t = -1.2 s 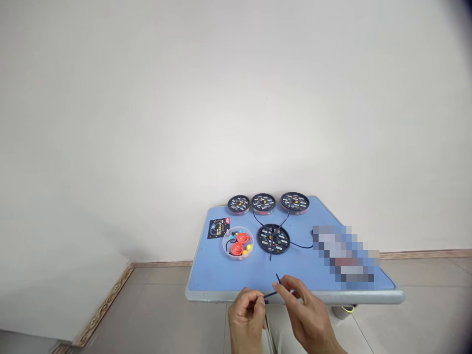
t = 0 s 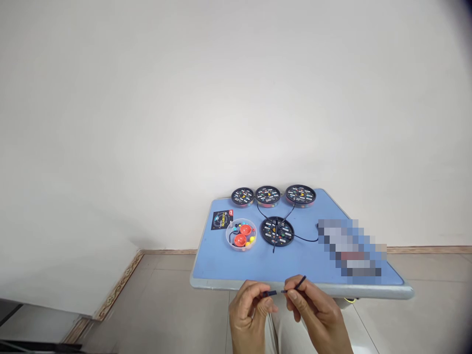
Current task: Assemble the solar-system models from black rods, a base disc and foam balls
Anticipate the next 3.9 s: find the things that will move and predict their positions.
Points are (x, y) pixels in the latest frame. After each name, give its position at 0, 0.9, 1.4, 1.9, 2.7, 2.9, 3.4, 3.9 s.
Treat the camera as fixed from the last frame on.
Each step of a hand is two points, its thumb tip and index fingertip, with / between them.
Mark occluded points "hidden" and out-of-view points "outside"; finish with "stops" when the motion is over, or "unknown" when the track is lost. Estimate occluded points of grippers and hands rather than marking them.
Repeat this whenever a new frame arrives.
bent black rod: (296, 286) (291, 289) (290, 284) (300, 276) (285, 211) (286, 212) (285, 218) (285, 220)
small black connector sleeve: (270, 293) (275, 294) (276, 290) (281, 282) (275, 214) (275, 215) (277, 221) (276, 223)
left hand: (267, 296)/(270, 291) (272, 296)/(275, 291) (275, 291)/(277, 287) (284, 285)/(283, 276) (275, 217)/(281, 216) (276, 219)/(281, 218) (274, 223)/(278, 226) (273, 224)/(277, 227)
right hand: (290, 289)/(286, 298) (286, 290)/(282, 301) (284, 285)/(280, 293) (288, 279)/(286, 285) (279, 210)/(280, 209) (279, 211)/(280, 210) (283, 219)/(286, 211) (294, 238)/(295, 224)

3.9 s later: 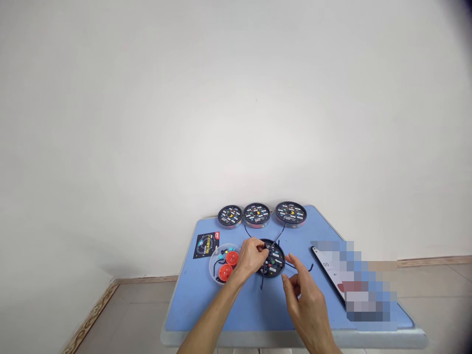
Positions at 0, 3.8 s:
left hand: (264, 250)/(268, 254) (230, 265)/(229, 260)
right hand: (286, 274)/(287, 255) (297, 304)/(296, 307)

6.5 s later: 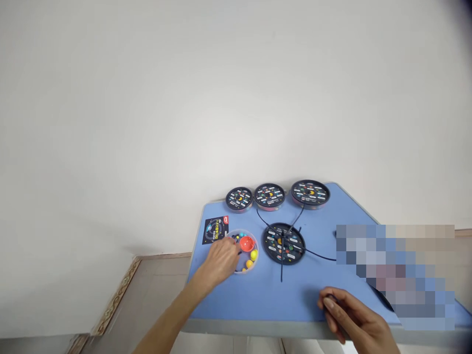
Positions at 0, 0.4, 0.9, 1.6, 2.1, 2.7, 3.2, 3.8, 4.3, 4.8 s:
bent black rod: (329, 298) (345, 298) (346, 346) outside outside outside outside outside outside outside
small black connector sleeve: hidden (274, 318) outside outside outside outside outside outside outside outside
left hand: (233, 254)/(238, 261) (274, 323)/(280, 317) outside outside outside outside outside outside outside outside
right hand: (326, 297)/(319, 300) (339, 300)/(330, 304) outside outside outside outside outside outside outside outside

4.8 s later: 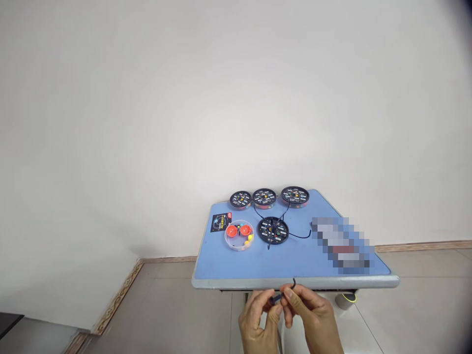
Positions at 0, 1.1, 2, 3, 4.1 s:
bent black rod: (291, 286) (270, 264) (261, 219) (262, 221) (261, 223)
small black connector sleeve: (277, 298) (280, 285) (270, 217) (270, 218) (270, 221)
left hand: (278, 303)/(276, 293) (281, 261)/(283, 266) (263, 211)/(263, 214) (264, 214)/(264, 221) (265, 217)/(263, 223)
right hand: (283, 288)/(282, 301) (270, 269)/(275, 291) (274, 213)/(269, 218) (276, 216)/(273, 224) (277, 218)/(273, 224)

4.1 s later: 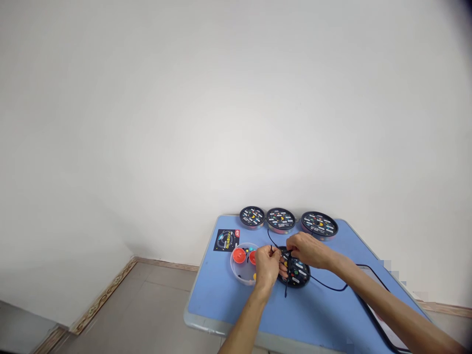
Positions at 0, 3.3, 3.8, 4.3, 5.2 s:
short bent black rod: hidden hidden hidden (242, 252) (263, 316)
small black connector sleeve: hidden (227, 264) (219, 272) (220, 273) (237, 324)
left hand: (285, 247)/(282, 255) (231, 265)/(230, 265) (221, 273)/(221, 273) (221, 274)/(221, 275) (240, 329)/(243, 315)

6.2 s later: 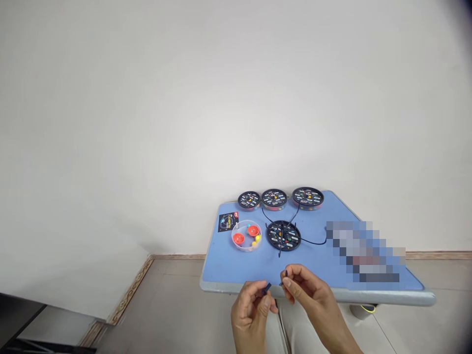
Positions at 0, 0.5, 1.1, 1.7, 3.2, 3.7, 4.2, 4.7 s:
short bent black rod: (285, 278) (285, 281) (288, 284) (288, 282) (291, 225) (283, 216) (283, 219) (282, 222)
small black connector sleeve: (266, 288) (268, 288) (272, 288) (274, 287) (285, 226) (281, 221) (281, 223) (281, 226)
left hand: (268, 294)/(266, 284) (265, 291)/(267, 284) (270, 290)/(272, 282) (271, 289)/(272, 282) (269, 238)/(270, 231) (280, 225)/(281, 220) (278, 224)/(283, 225) (279, 226)/(283, 226)
right hand: (283, 275)/(284, 281) (283, 280)/(281, 290) (286, 283)/(285, 297) (284, 281)/(284, 295) (291, 227)/(291, 230) (287, 218)/(284, 220) (288, 220)/(282, 225) (290, 221)/(285, 228)

